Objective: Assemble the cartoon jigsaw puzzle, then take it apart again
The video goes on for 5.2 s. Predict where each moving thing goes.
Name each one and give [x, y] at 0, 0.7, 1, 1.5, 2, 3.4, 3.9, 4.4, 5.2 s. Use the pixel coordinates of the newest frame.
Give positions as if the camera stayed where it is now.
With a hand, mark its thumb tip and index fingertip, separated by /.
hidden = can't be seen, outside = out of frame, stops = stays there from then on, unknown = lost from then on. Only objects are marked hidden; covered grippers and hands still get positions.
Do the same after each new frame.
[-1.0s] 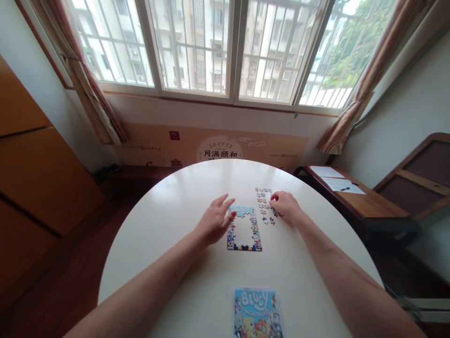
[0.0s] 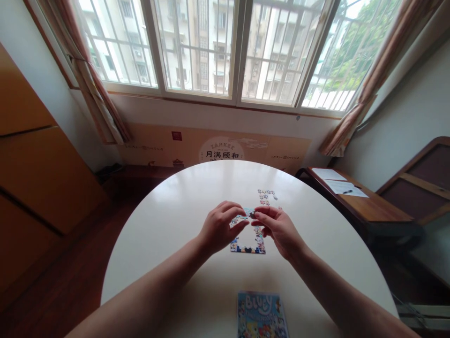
left hand: [248, 221]/[245, 218] [250, 226]/[247, 227] [253, 231]/[252, 221] [252, 230]/[254, 227] [251, 230]/[250, 227] [250, 227]/[250, 223] [248, 223]/[248, 225] [245, 222]/[246, 222] [245, 227]/[245, 216]
right hand: [255, 213]/[255, 212] [254, 223]/[252, 218] [255, 227]/[252, 212] [255, 228]/[251, 214] [258, 221]/[253, 212] [255, 229]/[254, 222] [254, 229]/[253, 222] [256, 226]/[251, 221] [254, 216]/[249, 216]

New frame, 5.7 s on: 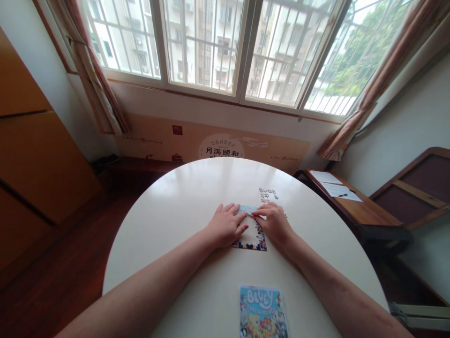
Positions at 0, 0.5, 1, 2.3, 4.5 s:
left hand: [248, 226]/[247, 214] [248, 226]/[249, 213] [248, 226]/[248, 215] [230, 199]/[232, 196] unknown
right hand: [255, 215]/[250, 216] [258, 216]/[250, 216] [264, 216]/[256, 212] [255, 217]/[250, 216] [295, 198]/[300, 207]

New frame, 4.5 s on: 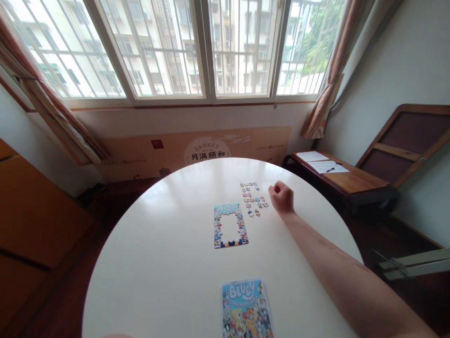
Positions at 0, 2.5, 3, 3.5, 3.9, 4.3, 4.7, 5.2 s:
blue and black jigsaw piece: [257, 200] hidden hidden hidden [242, 198] [229, 236] [231, 242] [232, 241]
right hand: [272, 188]/[278, 195] [260, 197]/[258, 198] [256, 194]/[256, 191] unknown

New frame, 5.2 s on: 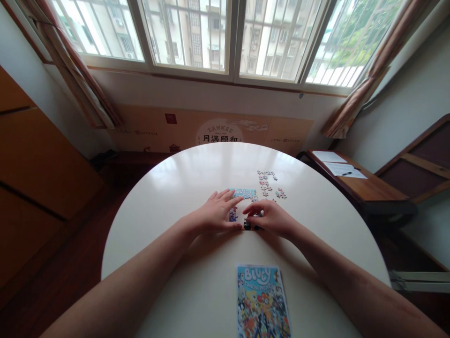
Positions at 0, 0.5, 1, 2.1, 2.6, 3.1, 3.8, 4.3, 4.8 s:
left hand: [242, 229]/[243, 199] [243, 229]/[242, 200] [242, 221]/[241, 197] [248, 210]/[245, 213] [250, 213]/[247, 215] [240, 210]/[248, 212] [234, 215]/[248, 219] [233, 218]/[247, 223] [232, 218]/[246, 225]
right hand: [250, 220]/[243, 217] [250, 222]/[243, 219] [258, 203]/[255, 206] unknown

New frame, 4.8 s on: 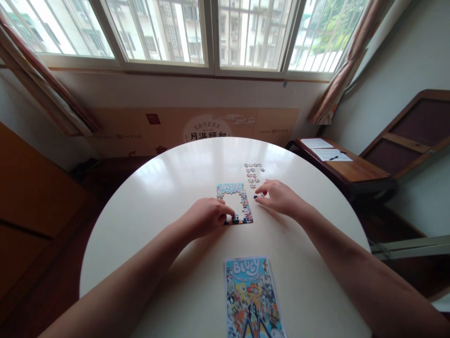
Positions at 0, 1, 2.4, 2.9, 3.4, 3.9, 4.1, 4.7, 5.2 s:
dark blue jigsaw piece: [256, 197] [256, 198] [262, 203] [260, 208] [245, 212] [241, 211] stops
left hand: [219, 215]/[234, 220] [217, 197]/[222, 199] [218, 191]/[203, 204] [220, 192]/[204, 205] [231, 210]/[220, 215] [232, 214]/[233, 213] [233, 213]/[235, 212] stops
right hand: [259, 195]/[257, 192] [273, 183]/[265, 183] [266, 206]/[262, 205] [262, 211]/[260, 207] [246, 215]/[244, 212] [245, 217]/[246, 211] [243, 217]/[246, 212] [243, 216]/[242, 213] [249, 215]/[242, 214]

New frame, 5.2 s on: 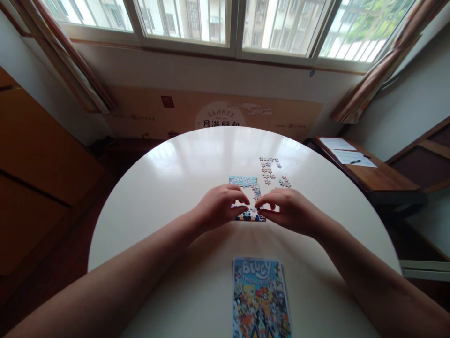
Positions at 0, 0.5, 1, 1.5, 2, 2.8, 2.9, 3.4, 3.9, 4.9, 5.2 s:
left hand: [246, 209]/[249, 208] [245, 213]/[248, 214] [243, 213]/[247, 217] [245, 213]/[248, 218] [245, 219]/[253, 215] [243, 219]/[254, 217] [242, 220]/[254, 218] [242, 217]/[249, 217] [233, 186]/[228, 194] [216, 172]/[210, 182] [218, 173]/[211, 183]
right hand: [263, 212]/[255, 210] [261, 214]/[254, 211] [258, 215]/[256, 221] [259, 215]/[255, 220] [273, 207]/[260, 211] [271, 217]/[264, 225] [272, 218]/[266, 226] [270, 217]/[266, 226] [293, 169]/[286, 166] [278, 166]/[280, 167] [281, 171]/[284, 169]

